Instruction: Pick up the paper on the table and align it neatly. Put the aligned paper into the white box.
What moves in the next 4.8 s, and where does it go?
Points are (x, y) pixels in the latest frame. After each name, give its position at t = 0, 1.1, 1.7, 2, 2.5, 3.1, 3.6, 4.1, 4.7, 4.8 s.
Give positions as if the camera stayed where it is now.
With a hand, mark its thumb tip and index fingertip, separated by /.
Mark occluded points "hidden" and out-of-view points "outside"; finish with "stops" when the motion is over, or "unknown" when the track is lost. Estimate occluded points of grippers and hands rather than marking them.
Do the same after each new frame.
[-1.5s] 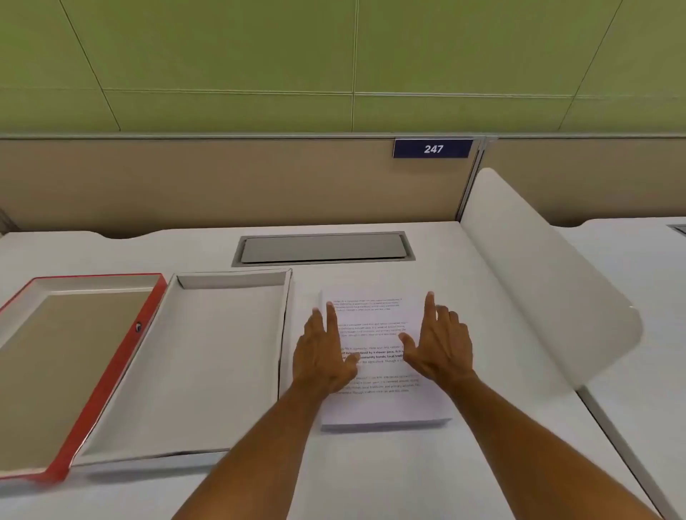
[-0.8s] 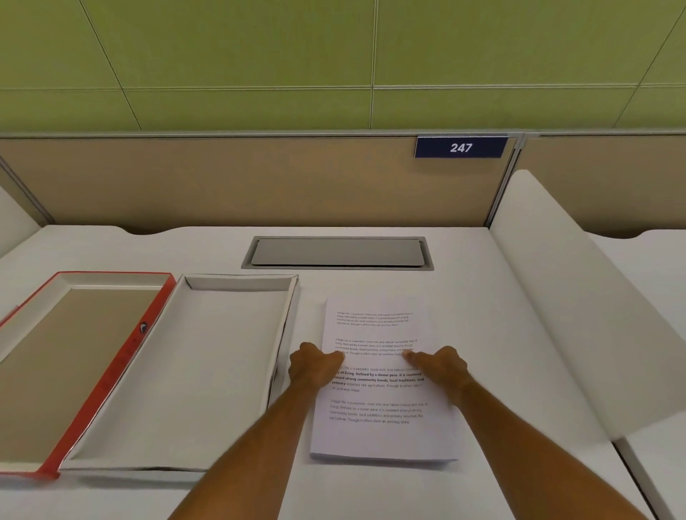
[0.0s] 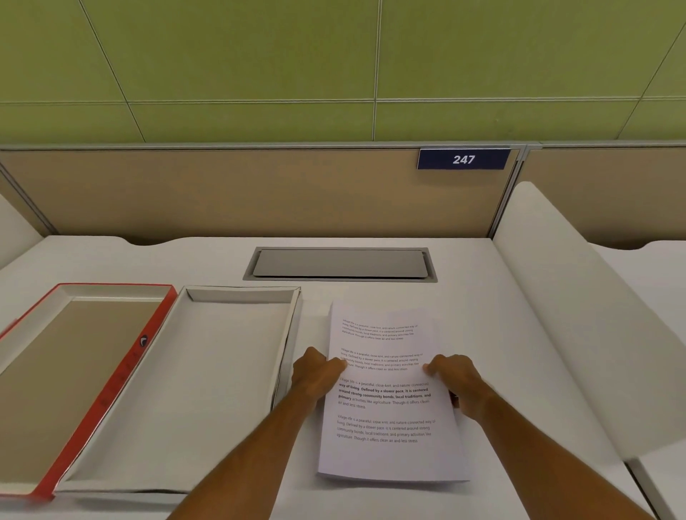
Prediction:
stack of printed paper: (388, 384) (387, 323) (391, 330) (391, 330) (389, 329) (388, 322) (387, 320) (321, 302) (212, 358) (208, 362)
left hand: (343, 361)/(332, 368) (329, 327)/(323, 313) (320, 235)/(327, 266) (322, 238)/(330, 262) (328, 260)/(336, 270) (324, 330)/(319, 317) (320, 313)/(314, 302) (246, 293)/(244, 283) (157, 344)/(155, 336) (156, 348)/(150, 341)
right hand: (427, 369)/(428, 371) (441, 329)/(439, 310) (467, 224)/(439, 257) (455, 238)/(452, 257) (464, 250)/(442, 268) (443, 333)/(439, 318) (445, 324)/(441, 312) (386, 292)/(377, 282) (265, 344)/(266, 342) (260, 350)/(259, 348)

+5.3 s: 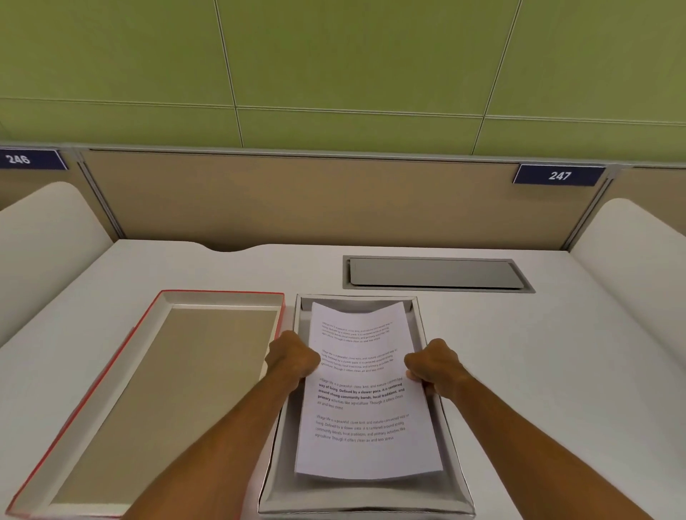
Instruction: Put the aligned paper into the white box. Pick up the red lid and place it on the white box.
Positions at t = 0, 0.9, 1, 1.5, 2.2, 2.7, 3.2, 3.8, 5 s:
red box lid: (184, 388) (184, 388) (184, 388) (184, 388) (184, 388) (184, 388) (184, 388) (184, 388) (181, 332)
left hand: (312, 360)/(303, 356) (326, 337)/(325, 358) (322, 338)/(326, 362) (307, 335)/(303, 376) (296, 301)/(300, 350) (330, 330)/(302, 313) (318, 385)/(281, 330) (273, 410)/(244, 361) (121, 256)/(119, 255)
right hand: (410, 364)/(413, 363) (394, 362)/(396, 382) (396, 364)/(393, 385) (405, 353)/(397, 379) (407, 313)/(397, 339) (371, 336)/(396, 317) (342, 393)/(367, 328) (308, 411)/(341, 341) (262, 334)/(283, 321)

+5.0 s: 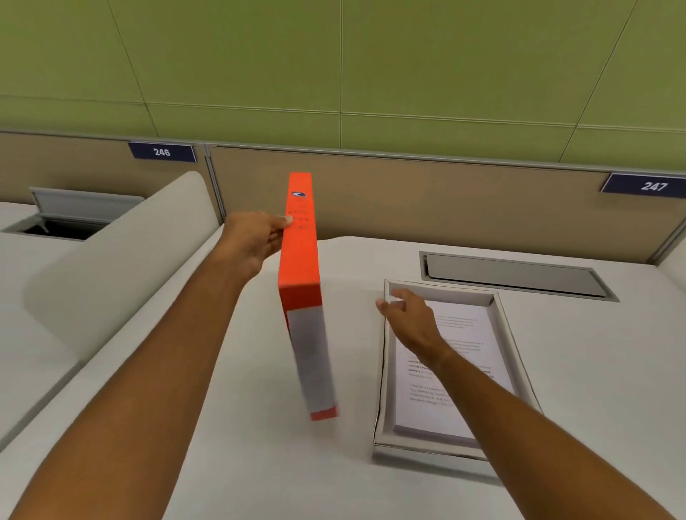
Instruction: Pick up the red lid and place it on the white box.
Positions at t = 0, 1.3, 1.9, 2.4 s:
red box lid: (303, 295) (456, 347) (451, 358) (447, 363)
left hand: (292, 223)/(290, 222) (388, 334)/(378, 341) (386, 344)/(376, 349) (383, 346)/(375, 347)
right hand: (379, 299)/(389, 293) (538, 353)/(531, 351) (529, 358)/(524, 362) (523, 362)/(524, 366)

